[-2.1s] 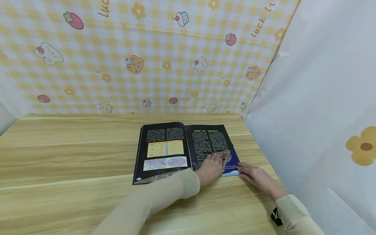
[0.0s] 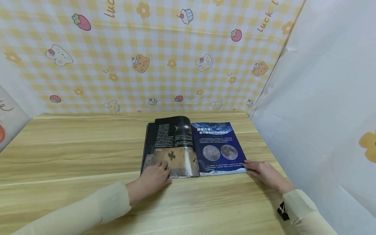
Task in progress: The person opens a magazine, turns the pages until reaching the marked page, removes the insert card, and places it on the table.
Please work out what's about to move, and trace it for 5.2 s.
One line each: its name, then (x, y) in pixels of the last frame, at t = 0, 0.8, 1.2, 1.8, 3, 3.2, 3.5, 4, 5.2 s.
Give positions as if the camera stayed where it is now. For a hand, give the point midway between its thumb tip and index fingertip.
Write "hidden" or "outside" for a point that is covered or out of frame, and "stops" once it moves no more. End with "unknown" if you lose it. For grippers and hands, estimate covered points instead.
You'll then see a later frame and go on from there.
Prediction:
left hand: (169, 176) (166, 182) (172, 179) (219, 176) (241, 165) (236, 164) (232, 163) (219, 163) (180, 171)

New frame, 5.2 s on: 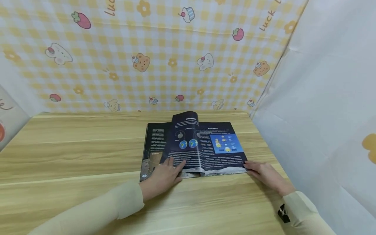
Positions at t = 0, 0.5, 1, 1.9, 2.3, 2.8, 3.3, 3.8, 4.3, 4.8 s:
left hand: (181, 171) (164, 180) (163, 181) (191, 171) (232, 175) (239, 172) (242, 166) (245, 168) (235, 164) (229, 168)
right hand: (245, 169) (245, 169) (245, 170) (247, 170) (247, 169) (247, 168) (248, 167) (253, 173) (246, 173) (246, 173)

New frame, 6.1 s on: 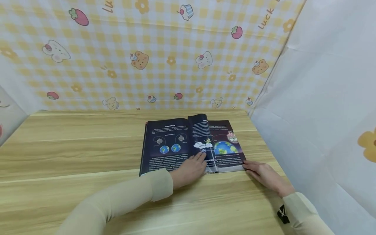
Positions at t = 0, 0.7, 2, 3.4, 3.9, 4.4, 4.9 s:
left hand: (204, 167) (184, 171) (170, 171) stops

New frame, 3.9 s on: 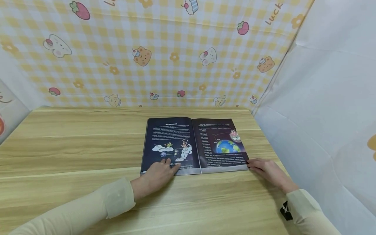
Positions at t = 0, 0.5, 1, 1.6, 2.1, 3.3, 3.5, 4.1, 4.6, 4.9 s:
left hand: (171, 170) (171, 169) (172, 170) (185, 166) (236, 176) (240, 158) (235, 158) (232, 158) (226, 160) (220, 159)

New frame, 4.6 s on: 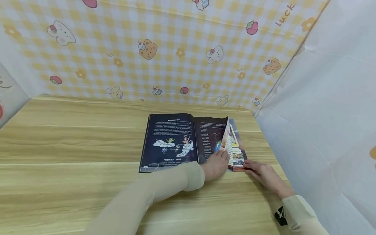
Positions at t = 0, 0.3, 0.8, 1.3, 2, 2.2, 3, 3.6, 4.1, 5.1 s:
left hand: (226, 161) (220, 159) (206, 159) (202, 164) (193, 164) (189, 164) (173, 165) (158, 166) stops

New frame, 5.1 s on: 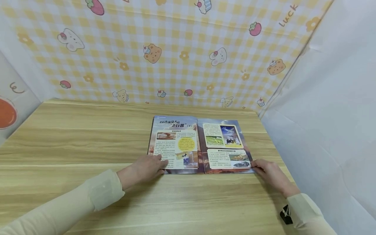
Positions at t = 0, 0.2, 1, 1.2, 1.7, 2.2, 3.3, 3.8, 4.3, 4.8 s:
left hand: (163, 169) (163, 167) (228, 177) (239, 178) (241, 173) (246, 166) (235, 165) (227, 167) (216, 167) (204, 168)

